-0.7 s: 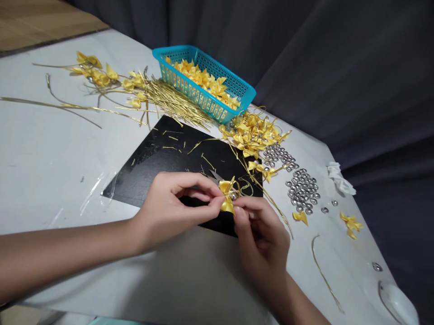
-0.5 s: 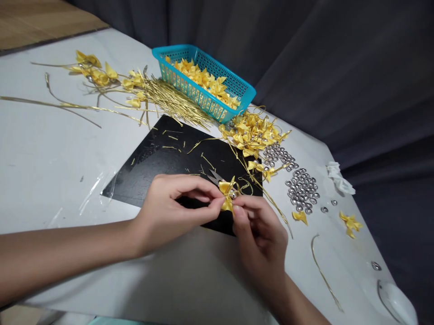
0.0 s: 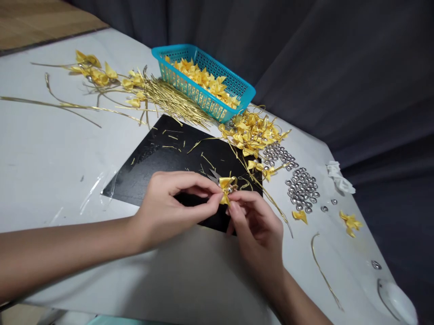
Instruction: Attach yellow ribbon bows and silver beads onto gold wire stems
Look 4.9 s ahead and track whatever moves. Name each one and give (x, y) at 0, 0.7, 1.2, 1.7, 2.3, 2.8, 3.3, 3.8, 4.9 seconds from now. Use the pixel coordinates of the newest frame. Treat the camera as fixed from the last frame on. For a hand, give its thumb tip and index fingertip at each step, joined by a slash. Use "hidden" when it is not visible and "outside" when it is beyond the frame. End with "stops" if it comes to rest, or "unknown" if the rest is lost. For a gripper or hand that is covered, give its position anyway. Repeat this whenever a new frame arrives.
yellow ribbon bow with silver bead: (226, 190) (225, 189) (223, 188) (224, 193) (221, 194) (224, 200) (224, 200) (220, 197) (225, 195)
gold wire strand: (237, 186) hidden hidden hidden hidden hidden (238, 194) (255, 200) (237, 221)
left hand: (219, 196)/(223, 199) (226, 192)/(222, 197) (226, 193)/(223, 200) (226, 198)/(222, 201) (220, 208)/(219, 214) (223, 207)/(221, 212) (225, 203)/(220, 208) (225, 196)/(218, 204) (225, 197)/(221, 195)
right hand: (232, 202)/(227, 201) (227, 202)/(221, 199) (226, 203)/(217, 199) (227, 205)/(220, 198) (227, 199)/(221, 202) (232, 198)/(228, 201) (260, 194)/(258, 196) (303, 196)/(302, 201) (264, 199)/(259, 202)

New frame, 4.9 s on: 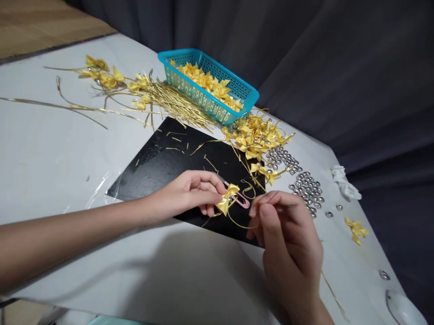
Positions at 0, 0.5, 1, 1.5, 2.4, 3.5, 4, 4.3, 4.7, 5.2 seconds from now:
yellow ribbon bow with silver bead: (228, 199) (227, 199) (227, 198) (225, 198) (230, 194) (233, 201) (223, 183) (226, 189) (222, 182) (228, 198)
gold wire strand: (239, 225) (237, 218) (234, 221) (243, 217) (221, 207) (219, 215) (217, 203) (216, 205) (226, 201) (223, 216)
left hand: (228, 200)/(223, 198) (226, 200)/(229, 199) (227, 201)/(228, 199) (221, 198)/(218, 200) (231, 196)/(230, 197) (232, 204)/(231, 203) (223, 180)/(222, 186) (226, 185)/(224, 190) (224, 179)/(221, 185) (229, 194)/(228, 201)
right hand: (267, 204)/(262, 206) (254, 190)/(250, 198) (252, 188)/(250, 197) (275, 192)/(269, 195) (228, 202)/(233, 202) (226, 206)/(236, 215) (226, 197)/(224, 210) (219, 203)/(221, 205) (232, 208)/(231, 212) (231, 204)/(231, 208)

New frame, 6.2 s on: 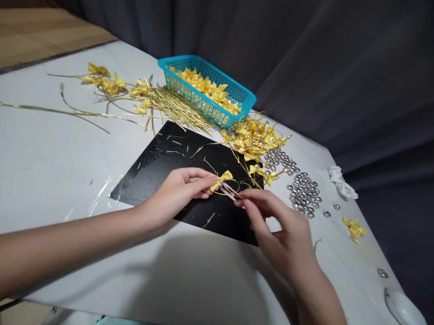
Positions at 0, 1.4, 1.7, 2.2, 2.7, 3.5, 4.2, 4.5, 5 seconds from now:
yellow ribbon bow with silver bead: (221, 181) (227, 191) (226, 192) (224, 207) (228, 222) (223, 200) (224, 194) (226, 194) (223, 198)
gold wire strand: (231, 190) (227, 203) (226, 204) (225, 215) (225, 227) (221, 207) (222, 203) (220, 203) (225, 206)
left hand: (222, 180)/(221, 186) (228, 187)/(227, 192) (228, 189)/(226, 193) (229, 206)/(227, 213) (230, 218)/(228, 227) (228, 197)/(228, 205) (227, 190)/(226, 198) (227, 191)/(226, 200) (227, 194)/(223, 204)
right hand: (246, 203)/(239, 197) (228, 199)/(223, 201) (227, 200)/(231, 203) (237, 207)/(226, 204) (227, 202)/(227, 208) (234, 206)/(226, 206) (226, 206)/(224, 216) (222, 212)/(219, 214) (235, 207)/(231, 208)

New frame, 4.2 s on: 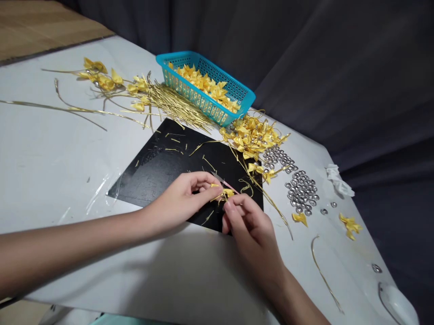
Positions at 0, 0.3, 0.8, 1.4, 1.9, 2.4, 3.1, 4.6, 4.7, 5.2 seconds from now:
yellow ribbon bow with silver bead: (223, 191) (225, 192) (222, 195) (224, 216) (224, 201) (221, 197) (223, 196) (223, 209) (224, 210) (227, 207)
gold wire strand: (220, 200) (219, 201) (224, 203) (231, 207) (224, 214) (219, 206) hidden (225, 217) (226, 217) (225, 213)
left hand: (226, 188)/(225, 196) (226, 188)/(224, 197) (226, 192)/(222, 201) (227, 213)/(225, 221) (227, 200)/(223, 208) (227, 195)/(223, 203) (225, 196)/(224, 200) (231, 206)/(226, 212) (231, 205)/(225, 212) (229, 202)/(224, 209)
right hand: (225, 203)/(223, 214) (221, 210)/(218, 211) (233, 204)/(230, 205) (232, 197)/(236, 207) (238, 206)/(234, 209) (229, 210)/(222, 210) (224, 207)/(218, 204) (228, 197)/(227, 202) (228, 196)/(227, 200) (238, 190)/(235, 194)

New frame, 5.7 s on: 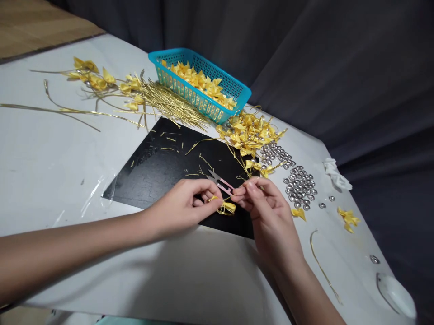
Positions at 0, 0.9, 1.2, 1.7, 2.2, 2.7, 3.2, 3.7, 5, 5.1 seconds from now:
yellow ribbon bow with silver bead: (224, 206) (220, 212) (220, 213) (224, 220) (225, 221) (219, 227) (218, 234) (217, 226) (214, 201) (212, 199)
pink thread snips: (223, 184) (223, 184) (223, 184) (223, 184) (223, 184) (223, 184) (223, 184) (223, 184) (256, 180) (263, 176)
gold wire strand: (227, 200) (238, 200) (239, 201) (240, 203) (240, 202) (240, 207) (232, 209) (234, 204) (220, 192) (218, 188)
left hand: (225, 201)/(220, 209) (211, 211)/(215, 217) (213, 211)/(215, 218) (221, 217)/(229, 220) (226, 217)/(226, 225) (225, 224)/(223, 232) (222, 234)/(231, 225) (227, 226)/(235, 219) (226, 206)/(233, 184) (225, 203)/(230, 181)
right hand: (248, 182)/(246, 185) (265, 179)/(268, 182) (264, 178)/(269, 181) (258, 181)/(260, 179) (259, 181)/(262, 179) (261, 175)/(264, 179) (250, 177)/(251, 179) (249, 176)/(246, 179) (260, 180)/(257, 195) (264, 178)/(262, 199)

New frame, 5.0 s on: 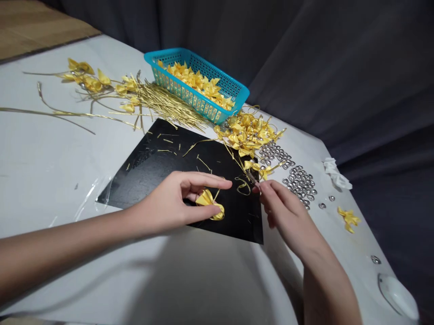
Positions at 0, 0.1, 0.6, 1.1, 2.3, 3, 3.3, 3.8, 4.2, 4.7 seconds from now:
yellow ribbon bow with silver bead: (211, 204) (209, 201) (208, 202) (209, 206) (209, 213) (209, 214) (209, 213) (211, 207) (211, 197) (226, 190)
pink thread snips: (254, 182) (260, 178) (256, 195) (234, 205) (227, 210) (225, 211) (233, 210) (227, 188) (225, 185) hidden
left hand: (224, 209)/(231, 187) (222, 206)/(227, 183) (221, 207)/(226, 182) (221, 210)/(227, 185) (222, 220)/(231, 191) (222, 221)/(233, 191) (223, 221)/(232, 189) (223, 217)/(232, 171) (224, 205)/(222, 178) (215, 194)/(214, 193)
right hand: (258, 182)/(255, 197) (262, 180)/(260, 201) (255, 189)/(263, 223) (235, 198)/(247, 229) (225, 202)/(239, 231) (221, 205)/(239, 232) (231, 203)/(251, 228) (226, 195)/(231, 199) (215, 205)/(218, 201) (230, 194)/(233, 192)

